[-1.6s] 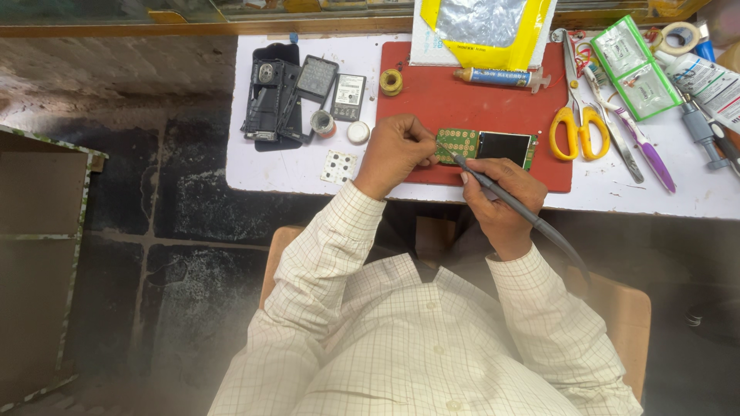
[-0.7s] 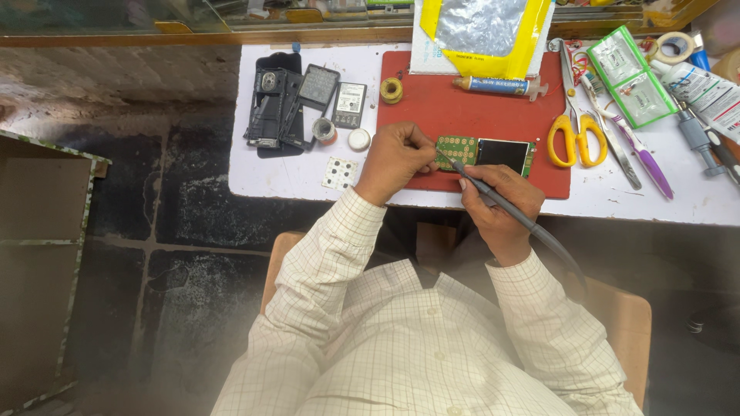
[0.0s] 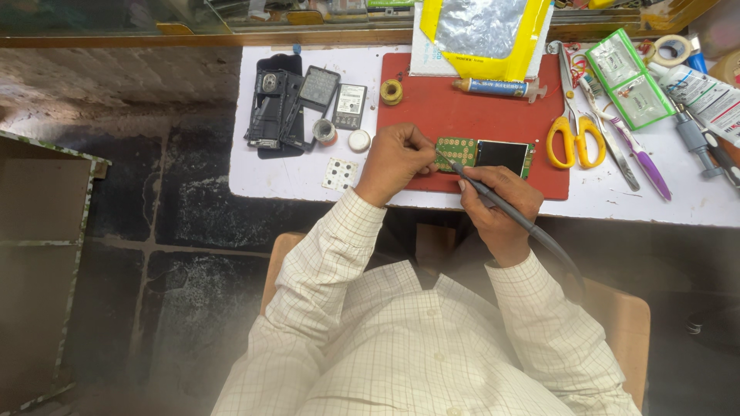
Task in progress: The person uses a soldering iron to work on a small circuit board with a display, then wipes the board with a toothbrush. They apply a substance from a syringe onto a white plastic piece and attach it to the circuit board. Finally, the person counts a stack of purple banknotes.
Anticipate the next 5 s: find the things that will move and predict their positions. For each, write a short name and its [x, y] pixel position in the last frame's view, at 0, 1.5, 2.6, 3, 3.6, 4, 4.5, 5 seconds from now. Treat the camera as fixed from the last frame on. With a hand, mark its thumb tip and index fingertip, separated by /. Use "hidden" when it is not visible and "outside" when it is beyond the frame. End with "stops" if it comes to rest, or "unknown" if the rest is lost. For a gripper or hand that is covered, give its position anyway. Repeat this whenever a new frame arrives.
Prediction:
grey soldering iron: [490, 195] [504, 195] [503, 171] stops
left hand: [433, 152]/[426, 153] [433, 151]/[426, 154] [431, 148]/[432, 146] [432, 150]/[431, 151] [430, 149]/[430, 145] [429, 148]/[430, 133] stops
right hand: [464, 177]/[469, 169] [480, 180]/[485, 170] [469, 173]/[481, 144] stops

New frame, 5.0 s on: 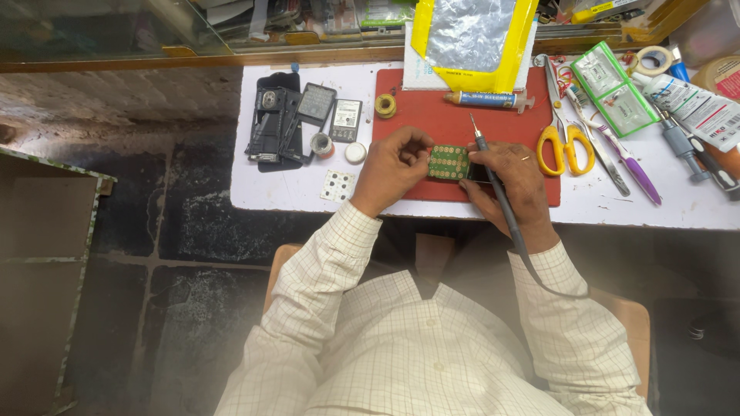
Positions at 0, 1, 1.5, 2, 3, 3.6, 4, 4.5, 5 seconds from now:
grey soldering iron: [495, 180] [495, 182] [496, 181] [495, 181] [496, 181] [501, 194] [492, 198] stops

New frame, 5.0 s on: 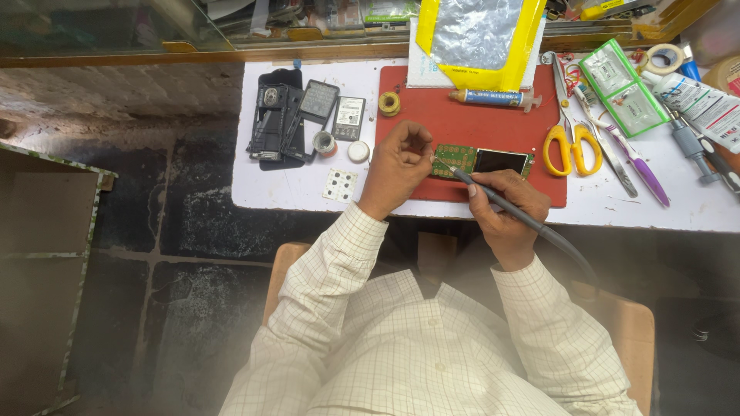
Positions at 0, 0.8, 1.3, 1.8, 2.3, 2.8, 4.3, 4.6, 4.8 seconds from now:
grey soldering iron: [493, 196] [491, 196] [492, 195] [491, 196] [491, 196] [508, 195] [504, 175] stops
right hand: [471, 183]/[476, 175] [471, 182]/[475, 174] [471, 182]/[476, 173] [469, 183]/[474, 174] [472, 183]/[476, 175] [493, 179]/[497, 170] [471, 182]/[485, 154] stops

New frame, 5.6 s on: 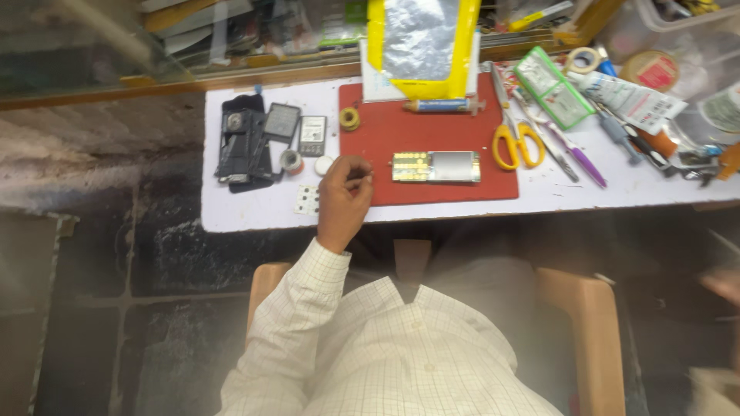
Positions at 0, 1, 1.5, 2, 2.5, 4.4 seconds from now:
left hand: [368, 176]/[367, 168] [341, 174]/[341, 167] [343, 181]/[338, 163] [399, 196]/[394, 147] [403, 184]/[387, 138] [380, 191]/[372, 170]
right hand: [653, 287]/[648, 268] outside outside unknown

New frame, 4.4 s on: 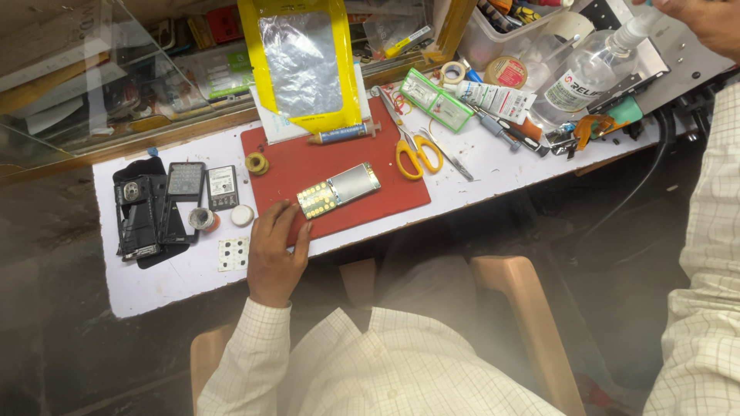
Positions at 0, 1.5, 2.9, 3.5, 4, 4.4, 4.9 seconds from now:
purple and white toothbrush: hidden [328, 300] [339, 233] [341, 235] [339, 234] [357, 221] [341, 237]
left hand: [307, 225]/[294, 206] [277, 284]/[275, 240] [318, 223]/[304, 198] [317, 223]/[303, 198] [316, 223]/[303, 200] [316, 225]/[307, 201] [315, 230]/[310, 210]

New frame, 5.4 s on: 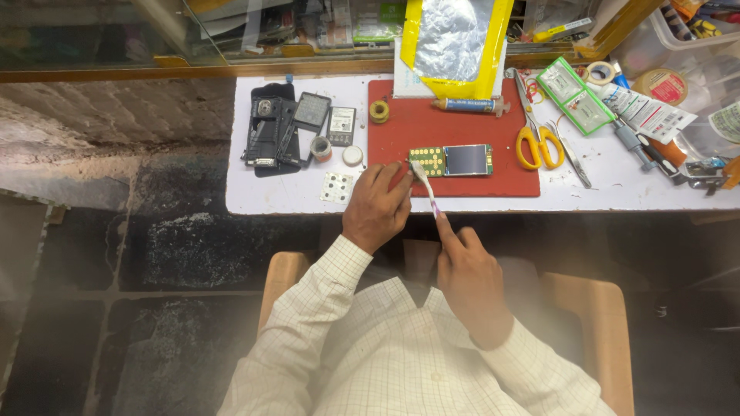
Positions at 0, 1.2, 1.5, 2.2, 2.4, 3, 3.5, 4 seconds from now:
purple and white toothbrush: [434, 205] [429, 196] [467, 217] [627, 122] [628, 129] stops
left hand: [406, 192]/[409, 172] [406, 193]/[409, 174] [406, 192]/[409, 175] [339, 195]/[333, 186] [338, 200]/[331, 192] [346, 198]/[315, 184] [343, 196]/[320, 183] [344, 206]/[336, 210]
right hand: [443, 248]/[438, 209] [437, 245]/[434, 207] [485, 254]/[483, 224] [641, 147]/[638, 134] [625, 142]/[641, 136] [457, 337]/[435, 312] [446, 384]/[424, 354] [445, 382]/[424, 352]

